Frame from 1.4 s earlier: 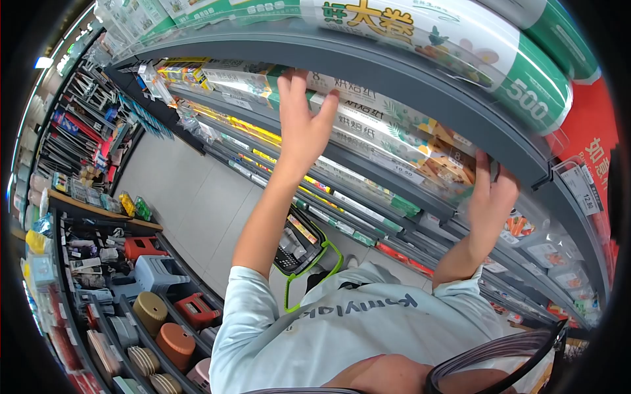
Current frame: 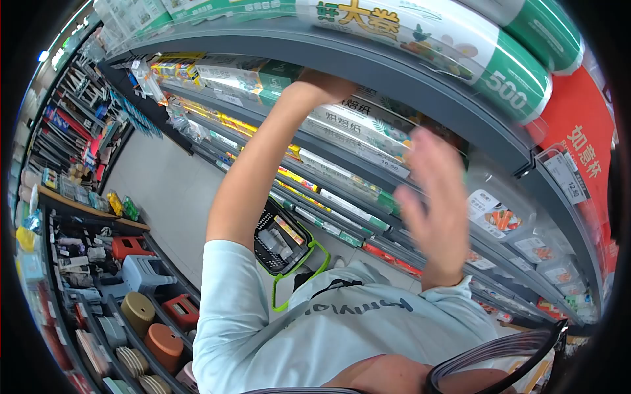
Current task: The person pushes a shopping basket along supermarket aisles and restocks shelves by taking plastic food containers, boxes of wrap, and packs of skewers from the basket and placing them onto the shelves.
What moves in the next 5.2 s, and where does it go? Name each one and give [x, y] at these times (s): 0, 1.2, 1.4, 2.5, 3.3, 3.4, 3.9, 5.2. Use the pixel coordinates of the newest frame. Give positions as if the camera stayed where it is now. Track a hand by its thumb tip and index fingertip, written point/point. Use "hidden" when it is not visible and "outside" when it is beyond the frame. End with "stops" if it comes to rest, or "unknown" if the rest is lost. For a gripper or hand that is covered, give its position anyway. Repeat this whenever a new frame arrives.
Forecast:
black shopping basket with green handle: [280, 239] [254, 234] [248, 229] [195, 219] [188, 191] [188, 186] [182, 181] [151, 166]
left hand: [354, 71]/[357, 58] [292, 297]/[284, 298] [285, 297]/[276, 297] [221, 285]/[216, 288] [205, 249]/[200, 257] [206, 244]/[200, 252] [200, 239]/[196, 247] [155, 213]/[152, 219]
right hand: [399, 191]/[409, 155] [318, 275]/[320, 270] [312, 277]/[316, 270] [250, 263]/[255, 265] [230, 222]/[233, 228] [231, 222]/[235, 226] [224, 214]/[230, 217] [168, 195]/[172, 196]

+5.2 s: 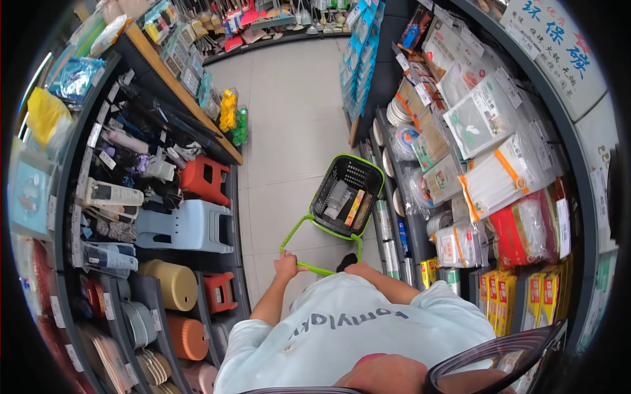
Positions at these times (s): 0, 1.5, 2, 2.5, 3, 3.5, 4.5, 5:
black shopping basket with green handle: [346, 196] [351, 138] [347, 128] [343, 128] [345, 151] [346, 160] stops
orange pack of bamboo skewers: [336, 197] [336, 197] [336, 197] [336, 197] [336, 197] [336, 197] [347, 189] [344, 196]
left hand: [308, 271]/[294, 263] [336, 209]/[324, 205] [338, 165]/[329, 168] [323, 147]/[324, 151] [333, 167]/[330, 172] [334, 167]/[332, 169] [335, 171]/[336, 171] [329, 167]/[329, 172]
right hand: [349, 277]/[348, 276] [371, 207]/[374, 202] [373, 168]/[377, 175] [382, 141]/[381, 147] [351, 175]/[354, 179] [341, 158]/[343, 160] [334, 182]/[333, 183] [344, 167]/[346, 169]

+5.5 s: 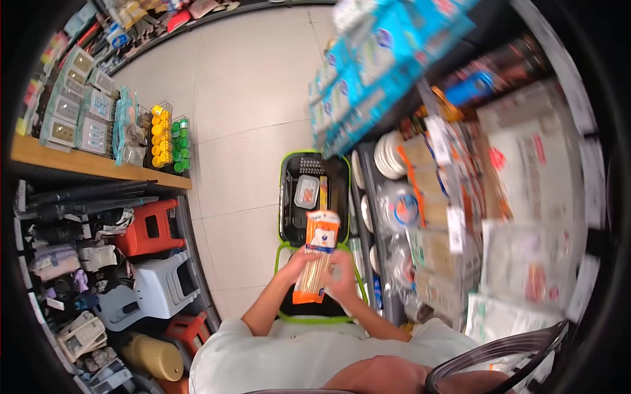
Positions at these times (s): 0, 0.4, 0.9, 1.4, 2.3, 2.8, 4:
black shopping basket with green handle: [314, 198] [314, 198] [345, 246] [333, 231] [330, 227] [331, 229] [341, 251]
orange pack of bamboo skewers: [317, 256] [410, 347] [439, 357] [417, 269] [427, 231] [446, 225] hidden
left hand: [320, 255]/[328, 248] [395, 346]/[399, 333] [341, 333]/[343, 316] [325, 332]/[319, 314] [320, 326]/[317, 312] [321, 327]/[317, 312] [336, 336]/[323, 327]
right hand: [323, 272]/[333, 260] [422, 325]/[421, 313] [433, 347]/[434, 337] [440, 256]/[438, 248] [458, 219]/[450, 213] [471, 221]/[469, 216] [355, 320]/[359, 320]

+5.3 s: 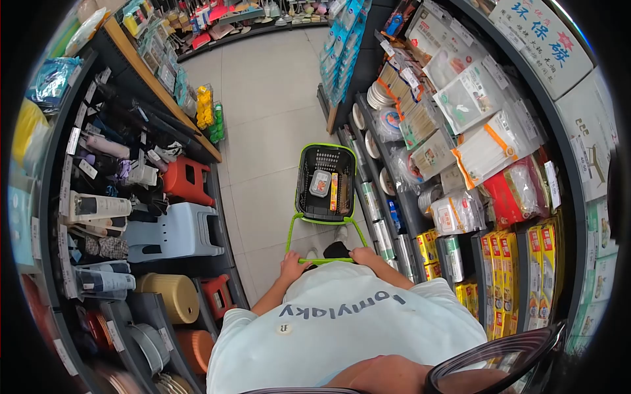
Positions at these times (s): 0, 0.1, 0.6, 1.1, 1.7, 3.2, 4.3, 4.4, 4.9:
black shopping basket with green handle: [325, 183] [326, 189] [348, 221] [391, 255] [394, 275] [411, 331] [395, 294] [391, 291] [380, 271]
left hand: [311, 264]/[301, 260] [309, 269]/[300, 262] [329, 294]/[319, 282] [367, 321]/[362, 313] [365, 330]/[357, 324] [366, 355]/[367, 353] [366, 353]/[360, 352] [367, 352]/[361, 353] [360, 344]/[357, 344]
right hand: [349, 254]/[356, 257] [349, 259]/[356, 262] [370, 279]/[375, 281] [411, 301]/[413, 305] [402, 320]/[404, 318] [415, 354]/[415, 354] [392, 341]/[396, 343] [389, 330]/[391, 330] [372, 293]/[374, 292]

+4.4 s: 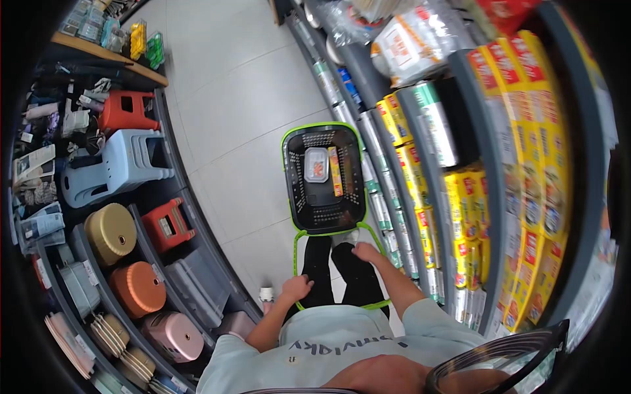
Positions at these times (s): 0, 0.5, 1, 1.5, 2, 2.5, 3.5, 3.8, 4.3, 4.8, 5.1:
black shopping basket with green handle: [323, 178] [304, 148] [313, 162] [315, 155] [360, 207] stops
long yellow box of cling wrap: [335, 171] [335, 171] [333, 167] [331, 180] [368, 248] [475, 355] [472, 365] [472, 364] [475, 367] [475, 364] [469, 365]
left hand: [312, 283]/[305, 283] [300, 269]/[298, 269] [303, 284]/[302, 286] [309, 271]/[309, 274] [338, 282]/[322, 273] [460, 381]/[479, 358] [466, 382]/[474, 362] outside/[467, 369] outside/[482, 370] outside/[486, 357] outside/[491, 368]
right hand: [352, 250]/[357, 250] [334, 197]/[338, 195] [332, 196]/[336, 191] [332, 193]/[334, 194] [385, 274]/[381, 270] [496, 364]/[496, 348] [498, 368]/[498, 350] [492, 365]/[485, 358] [496, 356]/[477, 359] [489, 359]/[474, 361] [451, 372]/[447, 360]

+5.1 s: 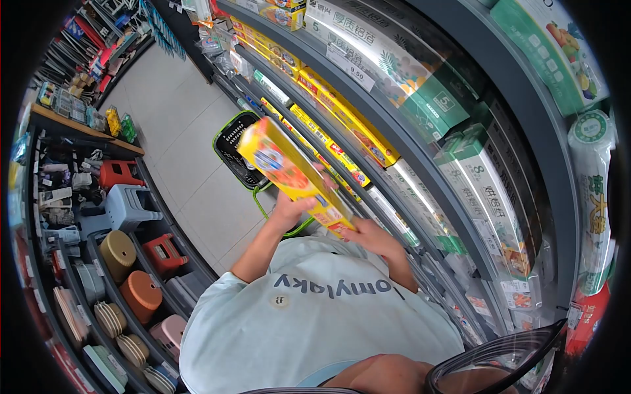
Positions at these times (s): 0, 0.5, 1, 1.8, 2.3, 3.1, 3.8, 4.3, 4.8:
long yellow box of cling wrap: [296, 177] [321, 217] [335, 204] [359, 132] [353, 125] [354, 120] [350, 116] [351, 105] [351, 105]
left hand: [313, 201]/[319, 167] [320, 232]/[329, 212] [322, 222]/[328, 189] [340, 153]/[322, 112] [358, 176]/[341, 130] [349, 155]/[337, 120] [351, 163]/[353, 133] [303, 226]/[295, 215] [307, 237]/[299, 237]
right hand: [342, 232]/[344, 229] [353, 237]/[362, 192] [375, 222]/[391, 200] [393, 184]/[407, 175] [376, 176]/[391, 159] [394, 176]/[390, 155] [377, 183]/[398, 160] [371, 180]/[397, 156] [337, 173]/[353, 143]

